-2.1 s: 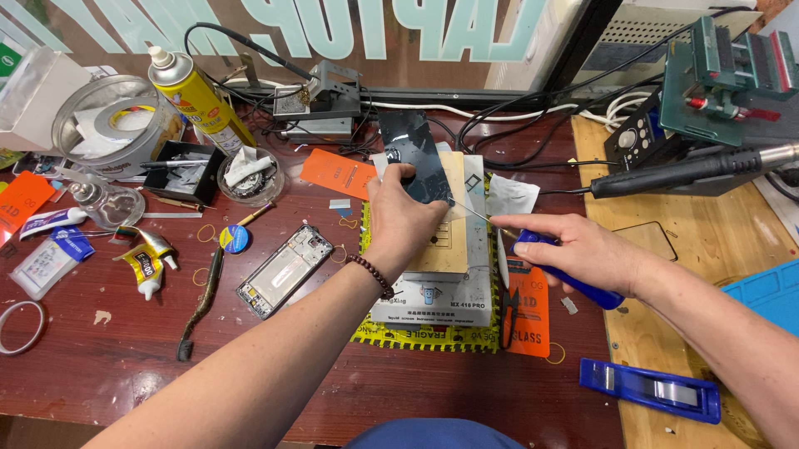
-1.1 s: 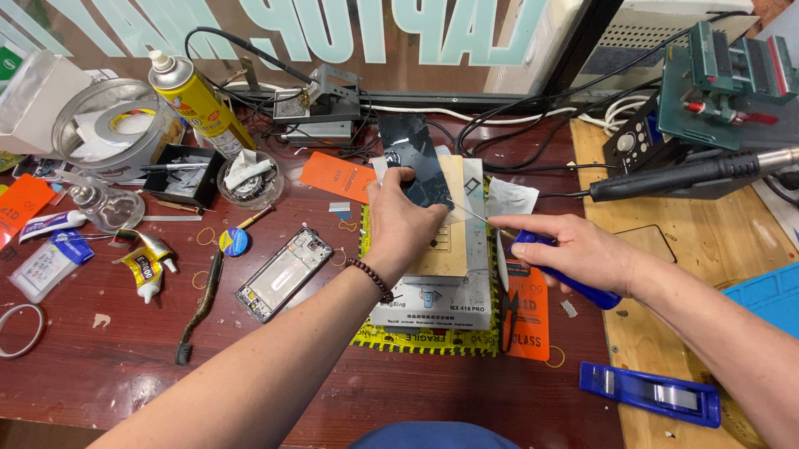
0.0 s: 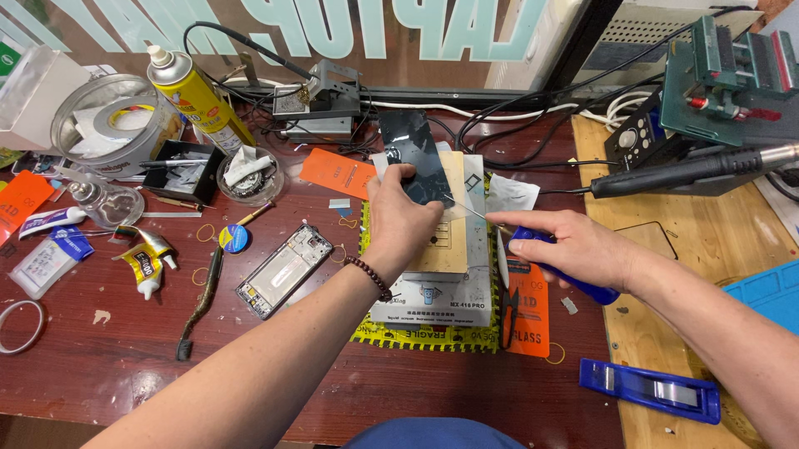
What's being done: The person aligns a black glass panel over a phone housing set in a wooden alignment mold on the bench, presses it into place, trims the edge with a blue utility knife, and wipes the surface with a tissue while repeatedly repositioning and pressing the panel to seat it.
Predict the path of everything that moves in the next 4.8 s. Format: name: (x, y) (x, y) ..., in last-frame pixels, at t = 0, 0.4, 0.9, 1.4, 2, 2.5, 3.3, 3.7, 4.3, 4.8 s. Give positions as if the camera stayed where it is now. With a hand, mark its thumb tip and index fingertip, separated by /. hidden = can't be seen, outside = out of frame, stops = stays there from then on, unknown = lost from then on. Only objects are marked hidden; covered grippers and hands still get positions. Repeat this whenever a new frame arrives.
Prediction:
blue-handled tool with thin metal tip: (557, 263) (554, 261) (546, 254) (546, 252) (553, 266) (547, 316) stops
left hand: (434, 207)/(408, 171) (434, 206)/(408, 171) (435, 207)/(409, 171) (436, 207)/(408, 171) (435, 205)/(409, 172) (424, 195)/(403, 165) (432, 199)/(388, 155) (434, 201)/(386, 154) (429, 204)/(374, 156) (429, 205)/(374, 159)
right hand: (509, 247)/(487, 222) (505, 249)/(480, 218) (499, 240)/(476, 213) (500, 235)/(480, 208) (523, 243)/(534, 222) (522, 290)/(543, 264) (497, 154)/(493, 144) (467, 162)/(483, 135) (460, 185)/(472, 184) (448, 208)/(474, 198)

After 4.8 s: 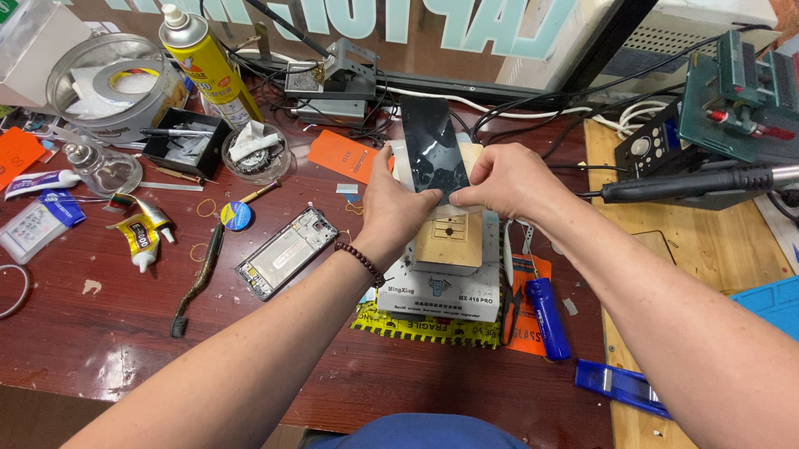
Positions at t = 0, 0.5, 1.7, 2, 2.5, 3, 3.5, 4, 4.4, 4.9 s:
left hand: (439, 197)/(385, 146) (438, 195)/(390, 147) (434, 198)/(398, 158) (431, 189)/(424, 180) (431, 195)/(417, 178) (432, 187)/(426, 163) (434, 188)/(426, 163) (432, 190)/(426, 166) (432, 192)/(429, 169) (434, 194)/(428, 173)
right hand: (457, 202)/(483, 193) (450, 204)/(480, 190) (456, 197)/(471, 192) (491, 166)/(494, 167) (476, 179)/(481, 176) (448, 194)/(477, 187) (450, 197)/(476, 189) (514, 147)/(518, 148) (539, 188)/(529, 176) (528, 189)/(527, 188)

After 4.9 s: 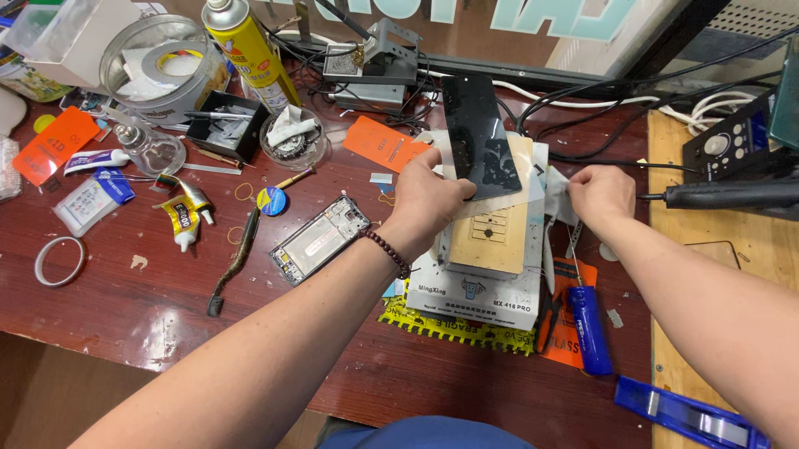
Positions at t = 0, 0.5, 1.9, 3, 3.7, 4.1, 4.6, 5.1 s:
black glass phone panel with clear backing film: (479, 140) (476, 137) (478, 129) (508, 128) stops
white tissue: (561, 196) (565, 157) (547, 163) hidden hidden hidden hidden (542, 152)
left hand: (471, 189)/(466, 165) (468, 189)/(463, 161) (472, 187)/(459, 160) (463, 167)/(461, 143) (459, 170)/(455, 160) stops
right hand: (573, 185)/(572, 184) (575, 131)/(568, 126) (503, 201)/(483, 193) (479, 179)/(468, 172) (494, 189)/(479, 188) (497, 181)/(485, 174) (495, 190)/(479, 186) (500, 194)/(486, 192)

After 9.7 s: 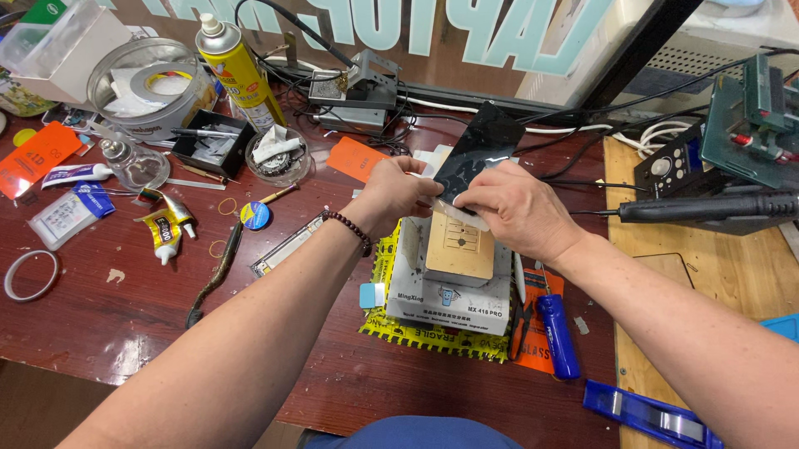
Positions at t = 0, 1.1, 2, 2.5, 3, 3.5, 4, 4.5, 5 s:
right hand: (475, 207)/(462, 203) (483, 205)/(473, 204) (481, 205)/(471, 200) (488, 214)/(471, 209) (479, 210)/(463, 205) (482, 206)/(468, 198) (491, 219)/(474, 211) (468, 204)/(452, 199) (475, 201)/(464, 196)

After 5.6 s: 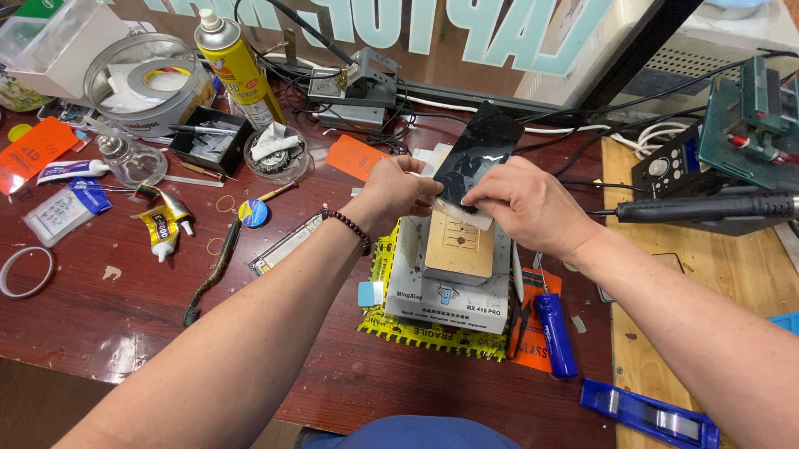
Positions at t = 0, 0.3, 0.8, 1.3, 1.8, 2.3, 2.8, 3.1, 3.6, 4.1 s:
black glass phone panel with clear backing film: (477, 153) (477, 150) (476, 153) (476, 157) (473, 162) (465, 167) stops
white tissue: hidden hidden (465, 196) (485, 203) (526, 201) (509, 209) stops
left hand: (441, 187)/(434, 176) (440, 187)/(433, 176) (440, 187)/(431, 175) (439, 189)/(432, 176) (439, 192)/(432, 185) (456, 200)/(429, 191) stops
right hand: (479, 208)/(469, 203) (466, 203)/(455, 198) (480, 202)/(467, 196) (501, 208)/(487, 204) (524, 205)/(513, 199) (488, 210)/(481, 202) (475, 224)/(491, 223) stops

